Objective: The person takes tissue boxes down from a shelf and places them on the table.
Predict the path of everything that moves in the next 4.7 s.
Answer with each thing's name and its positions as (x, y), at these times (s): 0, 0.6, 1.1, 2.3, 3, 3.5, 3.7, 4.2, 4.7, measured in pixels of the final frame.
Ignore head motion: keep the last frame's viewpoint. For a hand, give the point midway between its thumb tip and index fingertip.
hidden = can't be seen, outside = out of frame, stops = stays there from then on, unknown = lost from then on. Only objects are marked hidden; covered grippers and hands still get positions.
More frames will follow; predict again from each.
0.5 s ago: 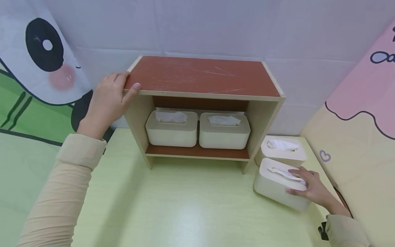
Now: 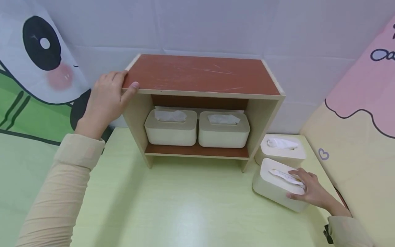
right hand: (282, 183) (284, 185) (285, 183) (276, 167) (246, 168) (228, 160) (224, 151) (218, 134) (217, 125)

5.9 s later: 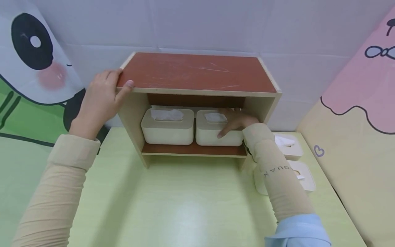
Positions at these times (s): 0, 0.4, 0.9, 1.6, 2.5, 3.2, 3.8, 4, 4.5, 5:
cream tissue box: (220, 127) (220, 127) (220, 127) (220, 127) (221, 128) (223, 130) (223, 140) (222, 146) (222, 158) (224, 171)

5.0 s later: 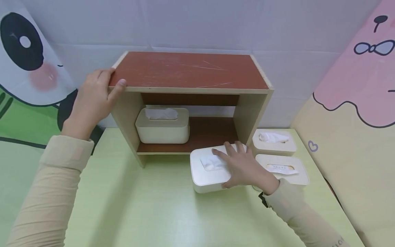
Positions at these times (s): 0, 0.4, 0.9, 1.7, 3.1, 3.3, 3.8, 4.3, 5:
cream tissue box: (219, 168) (220, 175) stops
right hand: (212, 168) (211, 174) (211, 176) (210, 177) (204, 164) (203, 160) (196, 144) (187, 129) (172, 117)

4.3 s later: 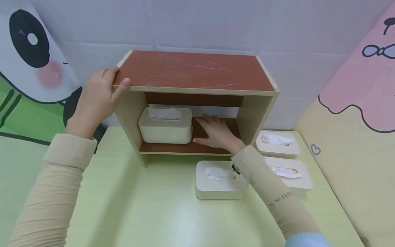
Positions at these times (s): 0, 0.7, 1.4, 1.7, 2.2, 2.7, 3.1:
right hand: (190, 129) (175, 116) (167, 116) unknown

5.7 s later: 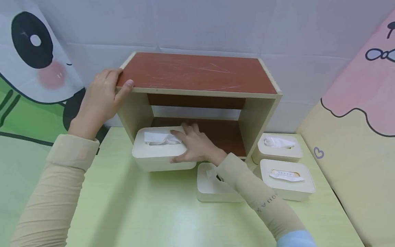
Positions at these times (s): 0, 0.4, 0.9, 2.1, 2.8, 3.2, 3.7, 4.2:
cream tissue box: (165, 148) (163, 158) (159, 170) (157, 182) stops
right hand: (166, 145) (164, 155) (159, 167) (156, 180) stops

